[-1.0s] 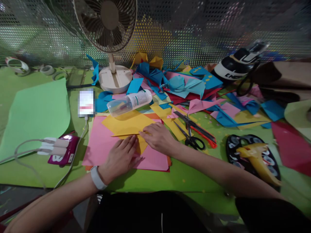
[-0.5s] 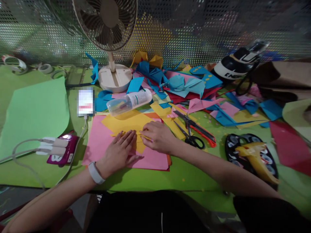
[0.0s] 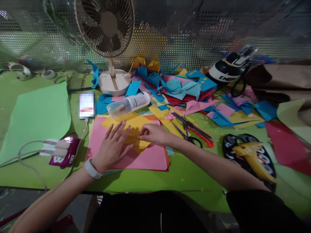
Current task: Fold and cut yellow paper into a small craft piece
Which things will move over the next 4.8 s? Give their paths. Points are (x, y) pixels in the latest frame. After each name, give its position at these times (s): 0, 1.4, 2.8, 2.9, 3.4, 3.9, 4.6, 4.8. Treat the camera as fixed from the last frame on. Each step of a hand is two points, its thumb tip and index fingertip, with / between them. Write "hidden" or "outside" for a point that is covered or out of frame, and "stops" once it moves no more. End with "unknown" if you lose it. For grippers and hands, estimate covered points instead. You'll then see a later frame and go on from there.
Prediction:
folded yellow paper piece: (137, 138) (143, 135) (141, 142) (140, 142) (140, 142) (141, 142) (142, 139) (143, 139)
left hand: (132, 146)/(132, 128) (146, 139)/(138, 134) (142, 147)/(140, 151) (142, 147)/(140, 151) (142, 148)/(139, 151) (144, 145)/(138, 151) (145, 145)/(143, 148) (144, 145)/(138, 149)
right hand: (140, 138)/(142, 136) (141, 127)/(146, 129) (147, 140)/(140, 137) (147, 140)/(140, 137) (147, 140)/(141, 138) (144, 138)/(145, 142) (148, 124)/(145, 125) (146, 126)/(147, 128)

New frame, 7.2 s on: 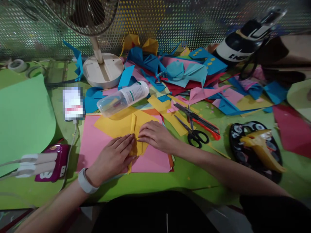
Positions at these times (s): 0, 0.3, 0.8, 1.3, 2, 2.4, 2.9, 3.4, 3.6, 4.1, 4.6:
left hand: (134, 156)/(138, 141) (135, 157)/(138, 142) (134, 155)/(137, 143) (140, 162)/(137, 142) (140, 162)/(135, 142) (140, 162)/(135, 143) (141, 162)/(137, 142) (141, 162)/(135, 143) (141, 163)/(136, 141) (137, 144)/(133, 138) (140, 139)/(131, 145)
right hand: (138, 140)/(139, 138) (137, 133)/(140, 135) (139, 133)/(140, 135) (139, 133)/(141, 135) (139, 133)/(141, 135) (139, 133)/(142, 134) (140, 133)/(142, 130) (142, 136)/(142, 130) (141, 136)/(142, 130) (140, 137)/(143, 134) (140, 137)/(142, 133)

